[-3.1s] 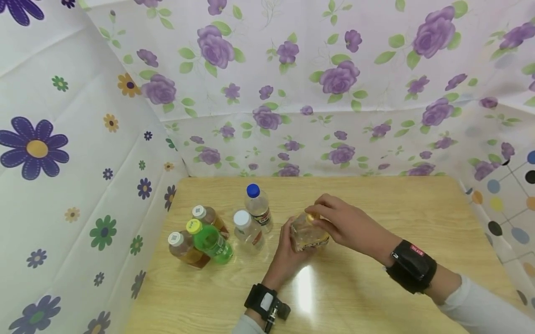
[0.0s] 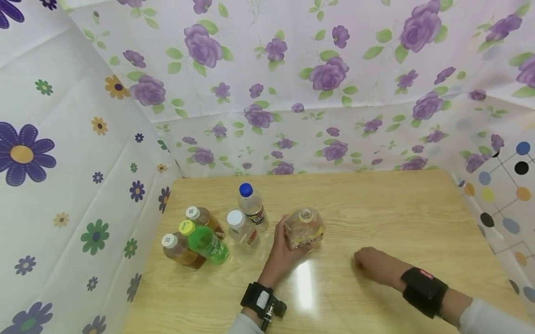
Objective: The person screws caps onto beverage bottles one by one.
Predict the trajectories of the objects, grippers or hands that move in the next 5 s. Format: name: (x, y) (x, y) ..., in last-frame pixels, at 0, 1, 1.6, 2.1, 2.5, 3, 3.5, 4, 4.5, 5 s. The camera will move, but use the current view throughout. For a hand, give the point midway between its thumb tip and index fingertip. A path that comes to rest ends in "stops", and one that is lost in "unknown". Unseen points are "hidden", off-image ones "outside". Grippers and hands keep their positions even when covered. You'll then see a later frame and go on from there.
right hand: (350, 263) (305, 208) (297, 218) (299, 219) (301, 218) (300, 211) (291, 211) (296, 215) (297, 214) (294, 218)

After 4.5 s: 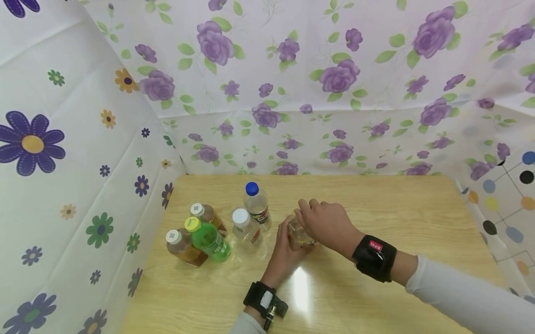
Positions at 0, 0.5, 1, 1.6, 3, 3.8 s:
large clear bottle with yellow label: (302, 233) (306, 235) (302, 233) (298, 241) (263, 237) (253, 238)
yellow-orange bottle cap: hidden hidden hidden hidden (258, 221) (246, 220)
clear bottle with white cap: (248, 229) (248, 229) (248, 229) (248, 229) (229, 225) (226, 219)
left hand: (300, 228) (300, 229) (300, 228) (297, 235) (255, 239) unknown
right hand: (302, 215) (299, 219) (300, 213) (295, 223) (320, 236) unknown

